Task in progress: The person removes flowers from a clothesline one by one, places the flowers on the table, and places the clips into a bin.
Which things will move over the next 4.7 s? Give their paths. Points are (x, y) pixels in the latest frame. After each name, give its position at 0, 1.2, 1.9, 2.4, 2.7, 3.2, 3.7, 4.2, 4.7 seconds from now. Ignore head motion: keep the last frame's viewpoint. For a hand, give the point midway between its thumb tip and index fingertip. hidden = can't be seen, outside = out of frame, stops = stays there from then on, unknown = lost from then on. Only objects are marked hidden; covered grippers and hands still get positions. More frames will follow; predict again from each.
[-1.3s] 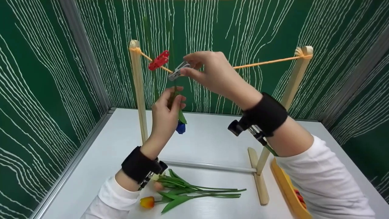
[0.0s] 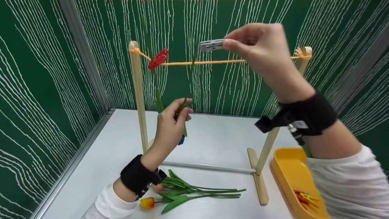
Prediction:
gray clothespin: (212, 45) (314, 161) (307, 190) (303, 193) (302, 193) (298, 184) stops
blue artificial tulip: (187, 97) (192, 162) (191, 182) (192, 183) (192, 183) (193, 185) (192, 189) stops
left hand: (199, 104) (201, 162) (198, 182) (197, 185) (197, 185) (195, 185) (195, 187) (190, 138) (165, 86)
right hand: (233, 43) (327, 160) (317, 188) (311, 196) (311, 195) (309, 186) (287, 173) (258, 148) (230, 106)

